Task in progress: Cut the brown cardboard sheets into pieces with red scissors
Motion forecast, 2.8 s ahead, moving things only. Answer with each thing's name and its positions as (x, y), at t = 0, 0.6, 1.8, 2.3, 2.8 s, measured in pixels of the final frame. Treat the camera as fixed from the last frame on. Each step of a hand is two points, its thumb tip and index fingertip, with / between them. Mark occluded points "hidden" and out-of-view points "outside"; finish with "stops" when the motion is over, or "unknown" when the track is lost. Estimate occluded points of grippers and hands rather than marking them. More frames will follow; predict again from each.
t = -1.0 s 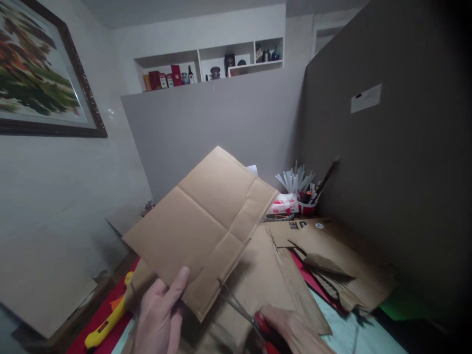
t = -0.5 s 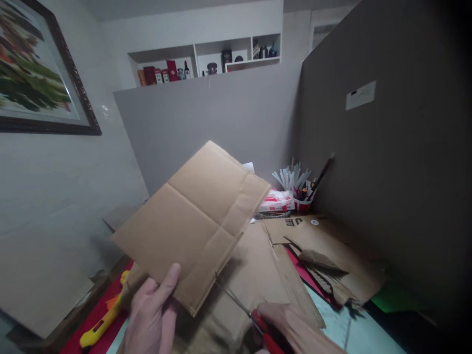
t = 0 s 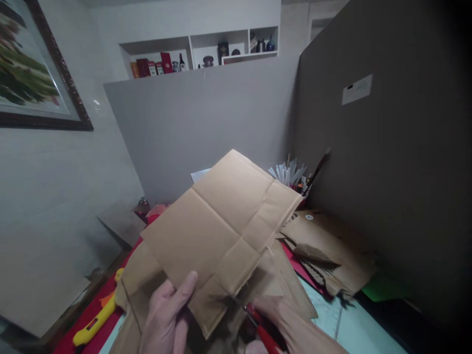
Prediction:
brown cardboard sheet: (220, 234) (220, 228) (228, 228) (226, 224) (222, 236)
left hand: (189, 257)/(188, 264) (199, 270)/(197, 262) (209, 283)/(206, 287) (211, 270)/(212, 271) (219, 255)/(220, 250)
right hand: (242, 345)/(264, 338) (236, 338)/(264, 333) (228, 346)/(242, 331) (229, 332)/(228, 317) unknown

